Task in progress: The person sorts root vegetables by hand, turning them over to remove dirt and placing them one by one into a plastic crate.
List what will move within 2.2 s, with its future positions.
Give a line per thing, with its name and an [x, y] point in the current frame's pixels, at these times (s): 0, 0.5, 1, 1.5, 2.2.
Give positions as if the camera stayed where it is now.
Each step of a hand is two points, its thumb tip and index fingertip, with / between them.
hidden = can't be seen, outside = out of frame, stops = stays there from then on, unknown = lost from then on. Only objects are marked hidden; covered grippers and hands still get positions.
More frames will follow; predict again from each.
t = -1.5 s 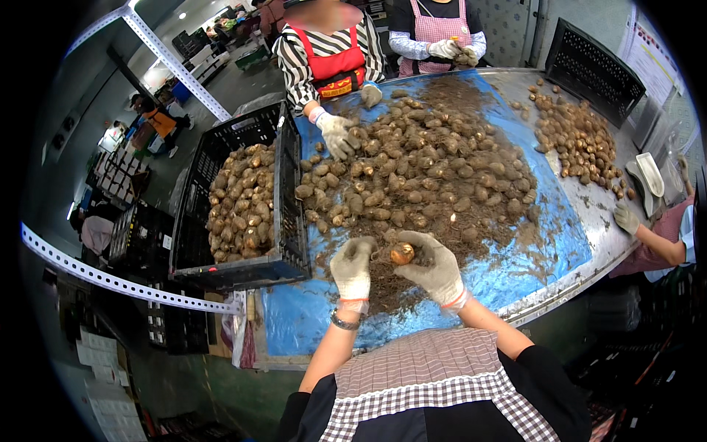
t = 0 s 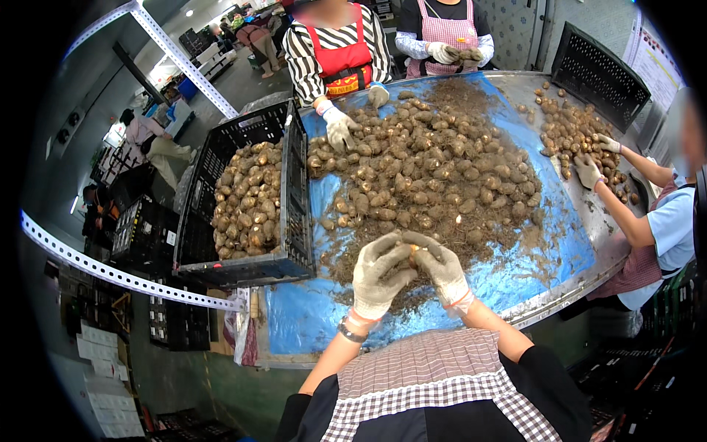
left hand: [409, 266]/[402, 245] [381, 252]/[375, 240] [375, 247]/[377, 242] [398, 260]/[398, 248] [395, 259]/[392, 247]
right hand: [414, 255]/[409, 235] [415, 254]/[415, 229] [406, 267]/[408, 235] stops

